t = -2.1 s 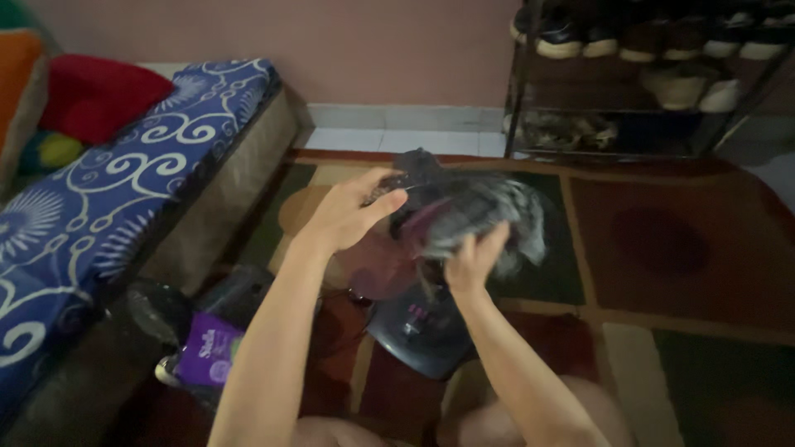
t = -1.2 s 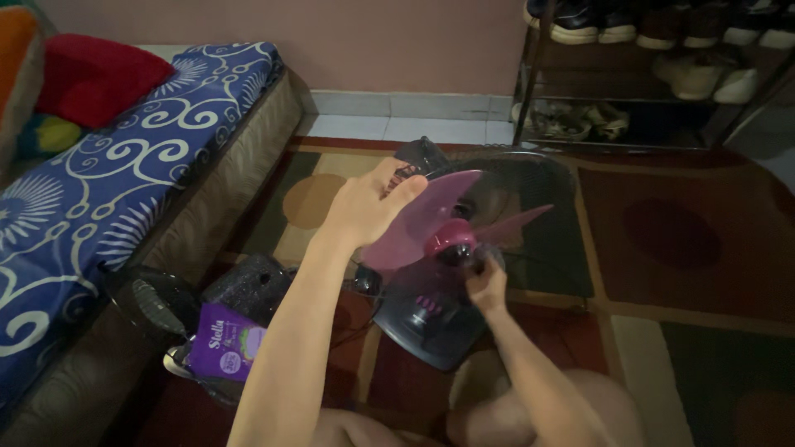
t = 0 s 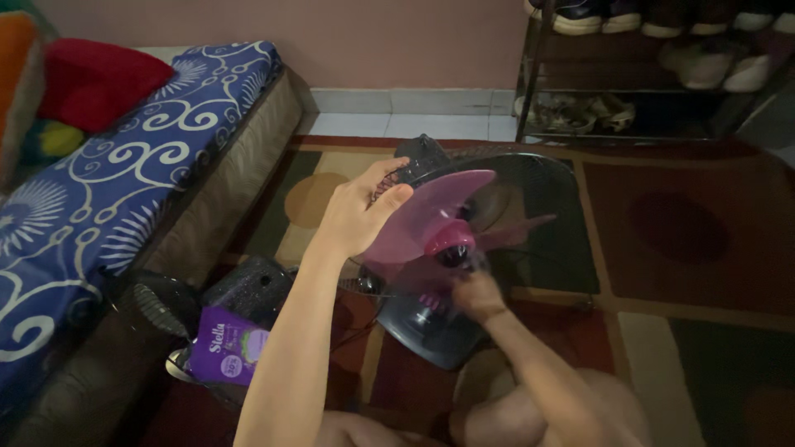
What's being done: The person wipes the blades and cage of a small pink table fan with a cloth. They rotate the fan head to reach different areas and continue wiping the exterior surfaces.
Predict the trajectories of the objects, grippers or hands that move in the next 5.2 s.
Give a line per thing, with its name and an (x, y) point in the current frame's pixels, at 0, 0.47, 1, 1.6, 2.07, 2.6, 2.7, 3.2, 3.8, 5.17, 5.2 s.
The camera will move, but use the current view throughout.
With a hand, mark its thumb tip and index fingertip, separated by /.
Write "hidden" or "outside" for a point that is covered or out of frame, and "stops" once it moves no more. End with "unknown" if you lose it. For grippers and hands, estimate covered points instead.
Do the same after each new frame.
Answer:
grey cleaning cloth: (468, 267) (507, 237) (478, 275) (445, 320) (456, 332) (594, 204) (560, 167) (376, 248) (518, 250) (524, 231) (520, 233)
left hand: (410, 189)/(402, 160) (414, 190)/(405, 159) (410, 193)/(403, 165) (387, 209)/(374, 183) (444, 287)/(442, 266) (403, 225)/(382, 192) (403, 210)/(390, 174) (383, 207)/(383, 189) (393, 220)/(383, 201) (383, 223)/(375, 206) (383, 223)/(375, 206)
right hand: (458, 285)/(454, 288) (505, 234)/(504, 223) (366, 265)/(367, 264) (462, 329)/(443, 312) (469, 307)/(486, 284) (574, 215)/(614, 201) (540, 186)/(582, 162) (355, 272)/(369, 237) (523, 235)/(522, 235) (509, 247)/(522, 236) (504, 243)/(517, 235)

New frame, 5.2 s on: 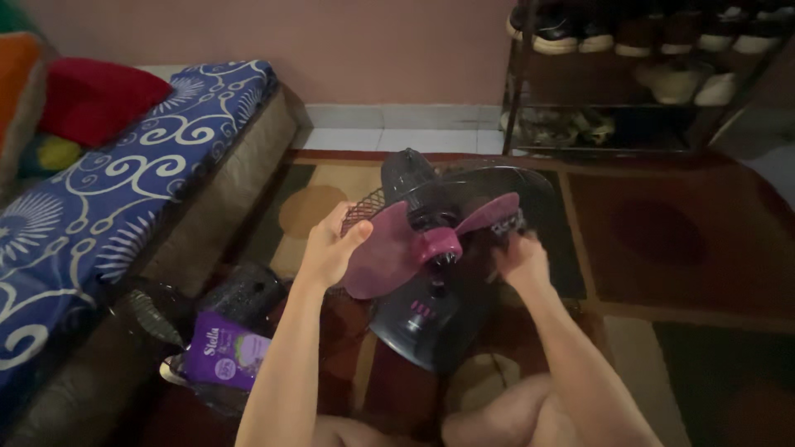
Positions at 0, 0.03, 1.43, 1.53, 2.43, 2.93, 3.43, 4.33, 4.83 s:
grey cleaning cloth: (508, 230) (505, 231) (566, 160) (546, 171) (492, 146) (466, 134) (407, 163) (450, 181) (436, 181)
black table fan with pink blades: (435, 255) (434, 254) (445, 241) (443, 240) (438, 234) (430, 222) (425, 214) (442, 224) (449, 217)
left hand: (370, 222)/(363, 208) (370, 223)/(363, 208) (435, 194)/(435, 156) (472, 189)/(459, 155) (444, 211)/(421, 180) (441, 207)/(416, 175) (438, 199)/(410, 171) (440, 193)/(415, 173) (441, 193)/(416, 170)
right hand: (495, 245)/(507, 235) (489, 242)/(502, 234) (579, 167)/(570, 150) (543, 150)/(529, 143) (405, 203)/(388, 195) (473, 122)/(458, 119) (400, 153)/(396, 155) (448, 193)/(456, 178) (458, 201)/(448, 194)

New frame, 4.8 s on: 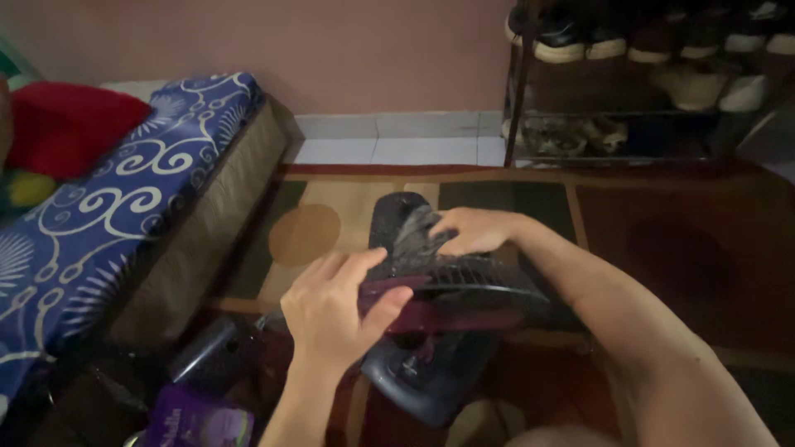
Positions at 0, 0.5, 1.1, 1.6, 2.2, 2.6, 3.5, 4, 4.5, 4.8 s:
grey cleaning cloth: (420, 236) (430, 217) hidden hidden (397, 389) (408, 300) (410, 298) (411, 298) (401, 373) (432, 370)
black table fan with pink blades: (425, 304) (441, 295) (459, 265) (435, 282) (445, 298) (451, 306) (468, 313) (474, 324) (468, 300) (463, 299)
left hand: (410, 291)/(380, 258) (413, 281)/(376, 250) (437, 272)/(388, 246) (337, 339)/(286, 304) (325, 356)/(309, 346) (336, 348)/(330, 336) (364, 355)/(362, 345) (367, 362)/(366, 357) (365, 357)/(364, 357) (365, 353)/(365, 349)
right hand: (444, 261)/(434, 249) (436, 225)/(425, 219) (477, 290)/(464, 291) (475, 334)/(470, 321) (417, 415)/(406, 402) (398, 356)/(390, 345) (454, 396)/(444, 382) (409, 331)/(404, 318) (407, 399)/(394, 386) (447, 381)/(442, 360)

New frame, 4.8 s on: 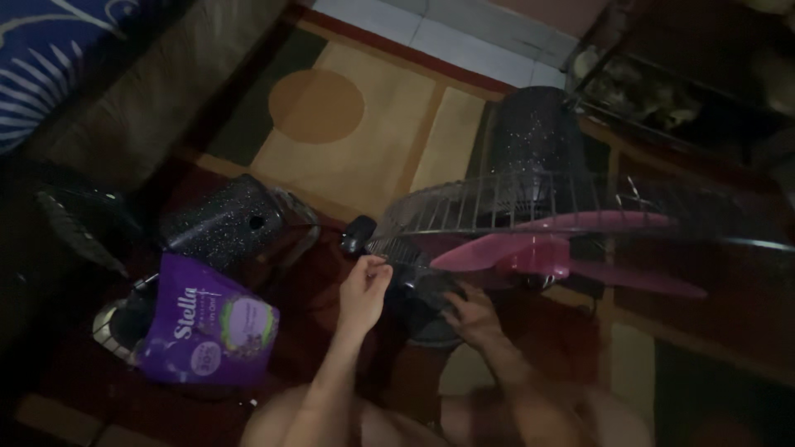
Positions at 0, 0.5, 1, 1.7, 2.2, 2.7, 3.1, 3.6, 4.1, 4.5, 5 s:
grey cleaning cloth: (432, 296) (426, 271) (448, 308) (751, 310) (561, 248) (449, 270) (574, 254) (552, 246) (535, 240) (630, 232) (433, 263)
black table fan with pink blades: (522, 242) (526, 235) (531, 236) (566, 317) (530, 307) (519, 317) (524, 314) (545, 317) (563, 310) (553, 312) (554, 310)
left hand: (387, 267)/(383, 262) (390, 266)/(387, 259) (389, 259)/(391, 249) (469, 263)/(457, 194) (555, 258)/(516, 186) (488, 241)/(447, 203) (478, 240)/(442, 201) (500, 244)/(441, 202) (530, 237)/(467, 196) (527, 228)/(461, 192) (511, 241)/(448, 200)
right hand: (445, 311)/(445, 288) (442, 297)/(440, 269) (456, 319)/(458, 289) (720, 323)/(782, 335) (533, 253)/(545, 210) (440, 257)/(444, 248) (597, 251)/(595, 237) (386, 262)/(388, 223) (530, 270)/(534, 258) (640, 241)/(663, 229) (425, 284)/(431, 269)

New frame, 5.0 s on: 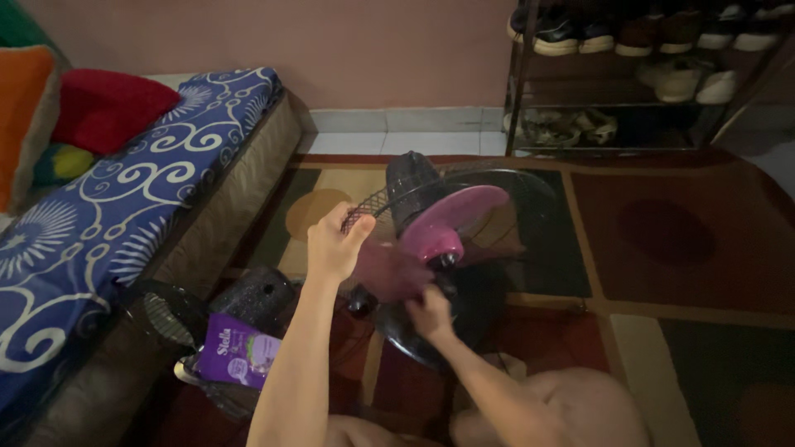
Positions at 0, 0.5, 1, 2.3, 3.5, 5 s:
grey cleaning cloth: (416, 283) (496, 224) hidden (513, 200) (545, 246) (508, 203)
left hand: (376, 217)/(362, 216) (379, 215)/(362, 216) (370, 216)/(356, 215) (458, 197)/(434, 170) (471, 184)/(441, 172) (460, 183)/(436, 173)
right hand: (414, 300)/(416, 289) (520, 219)/(522, 207) (363, 289)/(359, 276) (483, 183)/(478, 177) (551, 245)/(551, 242) (520, 201)/(522, 194)

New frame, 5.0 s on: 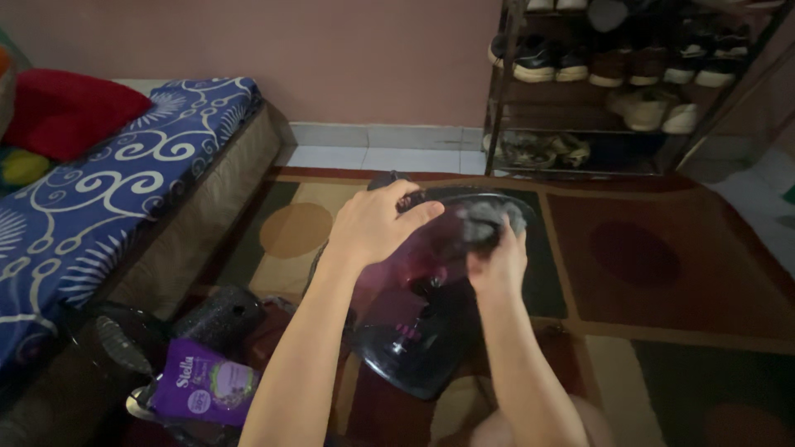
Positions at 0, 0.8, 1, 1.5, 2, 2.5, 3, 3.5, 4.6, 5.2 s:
grey cleaning cloth: (488, 223) (454, 292) (483, 278) (439, 245) (417, 262) (378, 265) (373, 289) (440, 316) (406, 227) (362, 313)
black table fan with pink blades: (420, 276) (417, 280) (419, 279) (416, 278) (412, 277) (413, 272) (411, 273) (415, 277) (394, 281) (406, 274)
left hand: (439, 208)/(415, 195) (431, 220)/(406, 197) (427, 220)/(402, 198) (363, 285)/(335, 259) (333, 291)/(336, 283) (312, 290)/(340, 280) (318, 298)/(332, 285) (357, 304)/(334, 289) (330, 294)/(346, 277) (320, 307)/(340, 298)
right hand: (500, 222)/(502, 214) (438, 307)/(438, 292) (470, 282)/(474, 271) (417, 264)/(432, 247) (383, 308)/(386, 288) (356, 313)/(351, 282) (368, 334)/(352, 306) (459, 307)/(462, 287) (397, 272)/(393, 243) (381, 338)/(355, 327)

